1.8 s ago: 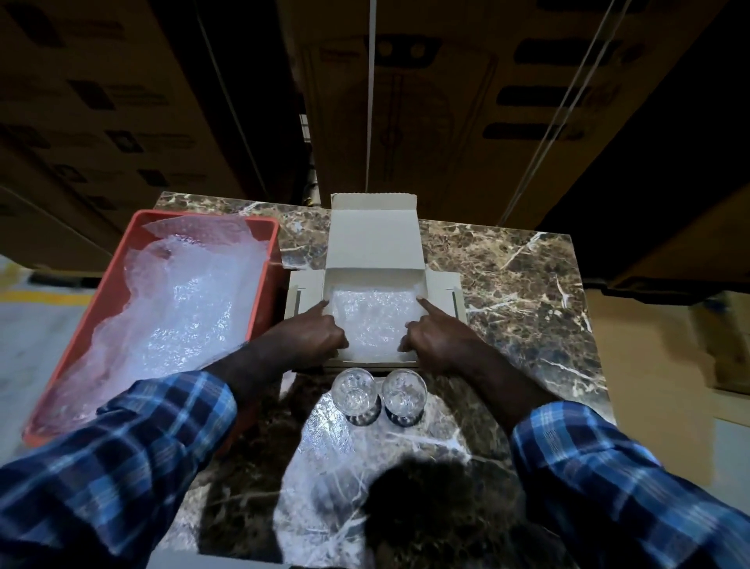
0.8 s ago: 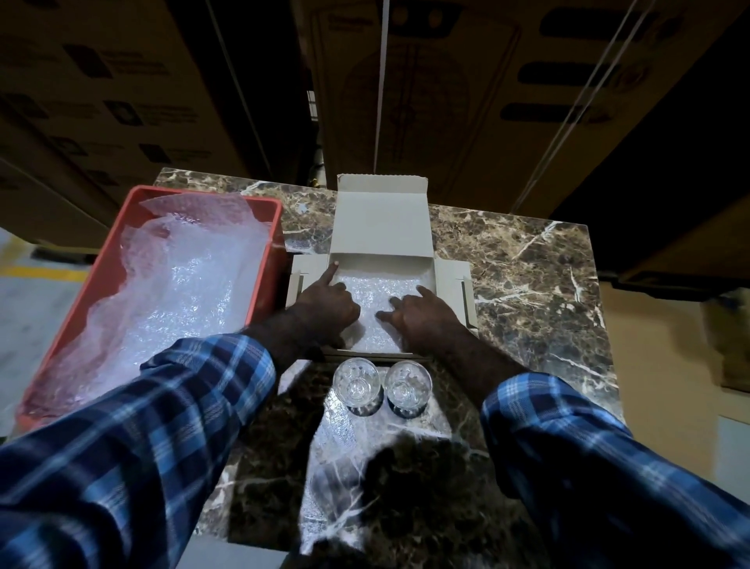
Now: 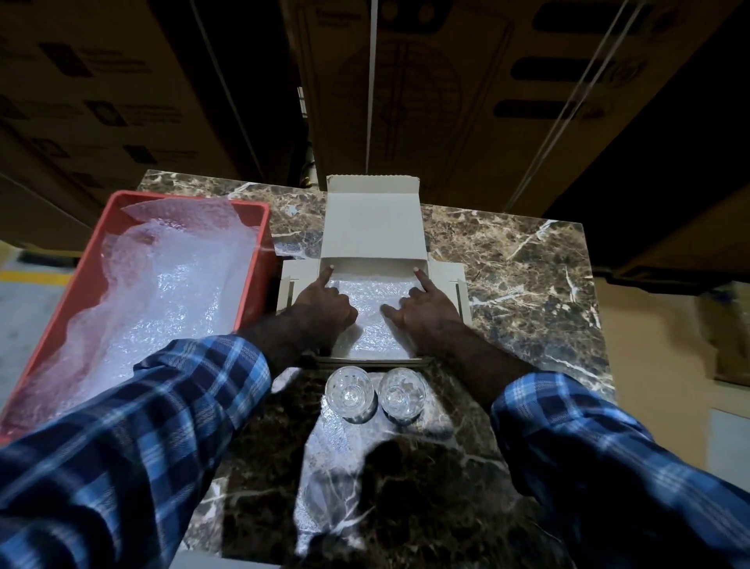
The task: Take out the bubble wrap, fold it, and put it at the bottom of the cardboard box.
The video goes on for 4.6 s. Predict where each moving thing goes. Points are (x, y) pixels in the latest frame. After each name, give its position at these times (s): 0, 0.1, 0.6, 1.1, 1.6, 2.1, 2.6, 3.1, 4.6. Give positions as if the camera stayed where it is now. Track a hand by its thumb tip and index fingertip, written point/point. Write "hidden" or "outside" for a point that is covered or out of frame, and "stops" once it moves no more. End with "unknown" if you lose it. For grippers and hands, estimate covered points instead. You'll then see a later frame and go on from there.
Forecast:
clear bubble wrap sheet: hidden hidden hidden hidden hidden hidden hidden (121, 358) (99, 374)
left hand: (333, 328)/(335, 314) (333, 329)/(334, 313) (335, 332)/(333, 315) (334, 316)/(332, 308) (331, 331)/(329, 308) (344, 336)/(334, 313) (204, 390)/(202, 372) (74, 430)/(93, 399) (38, 344)/(44, 345)
right hand: (405, 329)/(386, 302) (405, 330)/(384, 301) (403, 331)/(401, 313) (411, 337)/(414, 329) (412, 338)/(416, 329) (387, 315)/(393, 295) (267, 385)/(269, 365) (142, 428)/(149, 405) (126, 327)/(143, 346)

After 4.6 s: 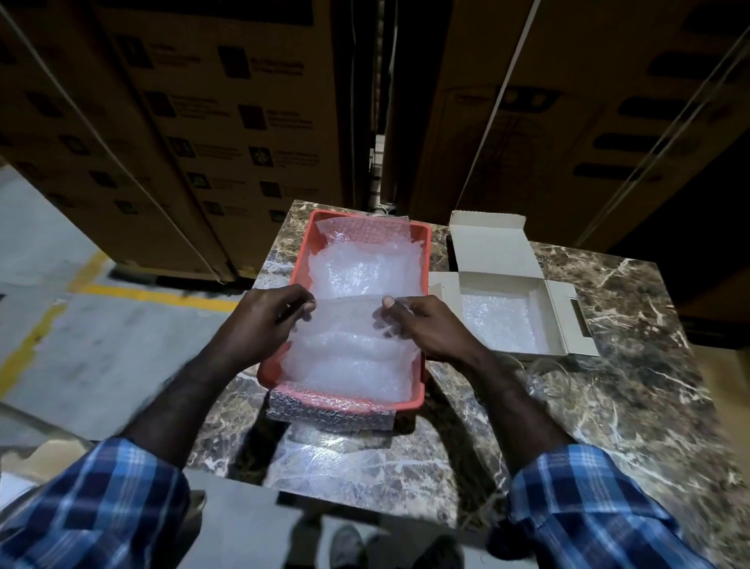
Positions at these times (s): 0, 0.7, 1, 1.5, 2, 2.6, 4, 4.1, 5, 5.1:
clear bubble wrap sheet: (349, 332) (361, 341) (366, 341) (357, 338) (359, 303) (392, 198) (697, 452) (686, 466) (617, 456) (610, 455)
left hand: (308, 306)/(312, 308) (356, 327)/(346, 295) (365, 333)/(358, 305) (331, 322)/(326, 303) (316, 294)/(314, 286) (329, 160)/(335, 163) (628, 492)/(644, 484) (612, 505)/(632, 503) (554, 422)/(553, 430) (549, 420)/(541, 424)
right hand: (385, 295)/(374, 316) (390, 316)/(380, 326) (389, 309)/(382, 323) (397, 288)/(400, 305) (420, 244)/(417, 261) (500, 160)/(484, 167) outside outside (679, 438)/(682, 454) (669, 435)/(671, 449)

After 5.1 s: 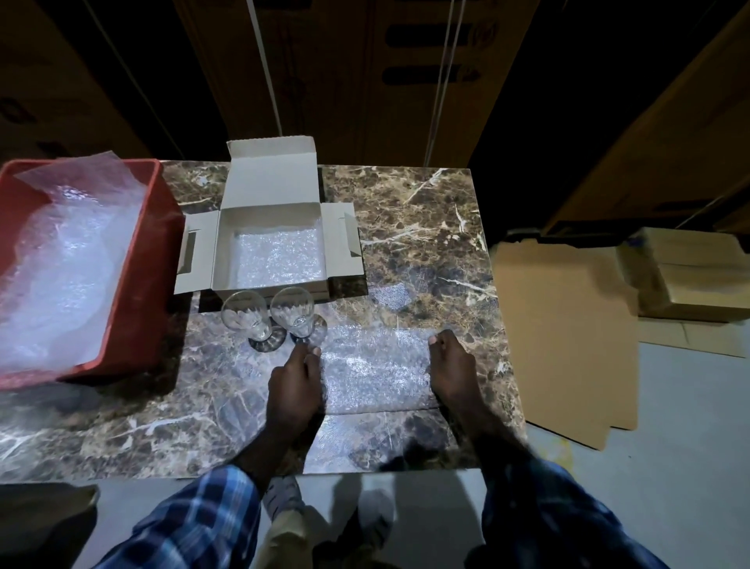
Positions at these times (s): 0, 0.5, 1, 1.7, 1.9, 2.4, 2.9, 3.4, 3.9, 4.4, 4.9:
clear bubble wrap sheet: (376, 370) (375, 369) (375, 369) (377, 368) (376, 370) (374, 369) (377, 369) (372, 370) (354, 349) (261, 221) (248, 182)
left hand: (312, 349)/(312, 354) (315, 347)/(305, 349) (318, 346)/(312, 348) (354, 379)/(356, 351) (360, 372)/(363, 341) (338, 380)/(327, 341) (365, 417)/(366, 382) (356, 403)/(358, 385) (299, 365)/(325, 340) (189, 203)/(197, 189) (174, 190)/(187, 163)
right hand: (433, 339)/(433, 351) (432, 338)/(439, 336) (430, 335)/(440, 334) (380, 362)/(384, 341) (374, 368)/(385, 344) (407, 367)/(436, 339) (383, 408)/(383, 397) (379, 410)/(383, 383) (404, 373)/(384, 331) (331, 212)/(307, 192) (315, 201)/(295, 163)

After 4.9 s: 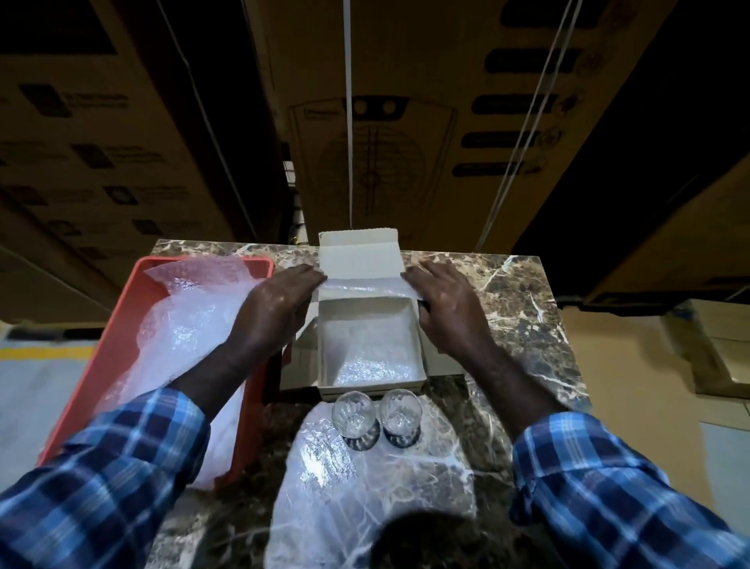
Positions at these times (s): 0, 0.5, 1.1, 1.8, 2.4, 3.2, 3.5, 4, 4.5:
clear bubble wrap sheet: (367, 290) (368, 342) (369, 345) (364, 352) stops
left hand: (299, 297)/(318, 275) (317, 368)/(328, 362) (342, 368)/(328, 362) (339, 374)/(336, 338) (328, 389)/(326, 349) (348, 352)/(345, 325) (349, 352)/(346, 324) (324, 349)/(314, 344) (318, 365)/(310, 358)
right hand: (424, 306)/(410, 272) (415, 363)/(396, 344) (398, 364)/(388, 345) (377, 373)/(373, 326) (391, 374)/(392, 349) (400, 362)/(405, 345) (395, 363)/(398, 335) (411, 361)/(417, 355) (406, 363)/(411, 353)

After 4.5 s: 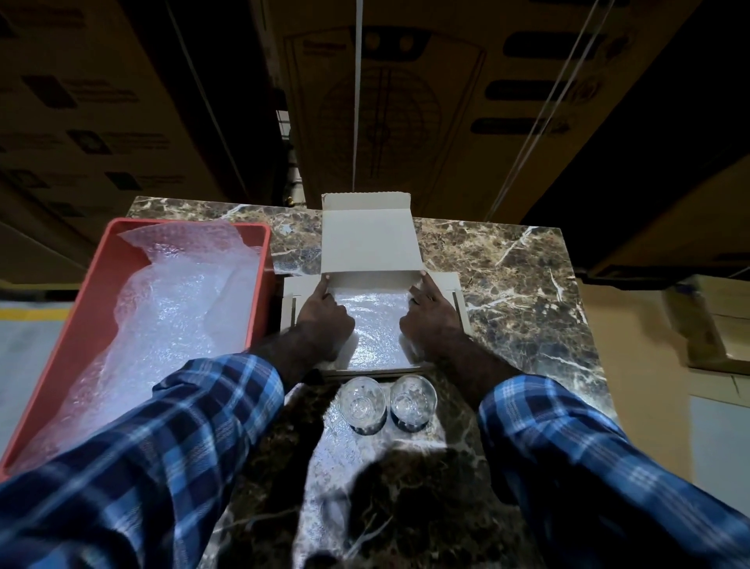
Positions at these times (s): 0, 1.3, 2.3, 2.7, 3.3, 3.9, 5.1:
clear bubble wrap sheet: hidden (133, 422) (139, 375) (100, 402) (100, 389) (130, 313) (547, 499)
left hand: (320, 344)/(312, 335) (256, 480)/(251, 442) (98, 421)/(105, 427) (68, 365)/(56, 393) (49, 388)/(35, 370) outside (449, 549)/(465, 553)
right hand: (416, 343)/(421, 332) (326, 451)/(317, 422) (133, 433)/(145, 397) (44, 473)/(119, 371) (204, 359)/(182, 341) (316, 297)/(270, 258) (643, 563)/(606, 529)

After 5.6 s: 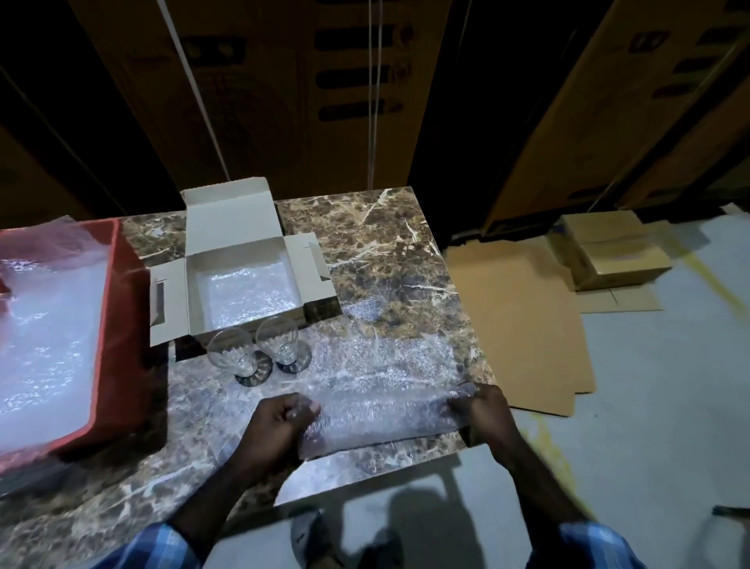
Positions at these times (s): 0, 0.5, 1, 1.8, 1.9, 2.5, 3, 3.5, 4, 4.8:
clear bubble wrap sheet: (381, 399) (388, 382) stops
left hand: (317, 410)/(311, 427) (313, 359)/(315, 365) (323, 380)/(323, 387) (353, 396)/(342, 380) (363, 393)/(357, 370) (351, 404)/(332, 367) (375, 431)/(359, 388) (349, 438)/(361, 404) (371, 409)/(362, 378) (380, 414)/(366, 376)
right hand: (452, 407)/(454, 416) (444, 354)/(458, 381) (454, 353)/(458, 375) (406, 373)/(409, 351) (387, 383)/(383, 357) (431, 379)/(452, 351) (397, 408)/(408, 371) (426, 403)/(443, 365) (395, 392)/(397, 359) (395, 398)/(398, 362)

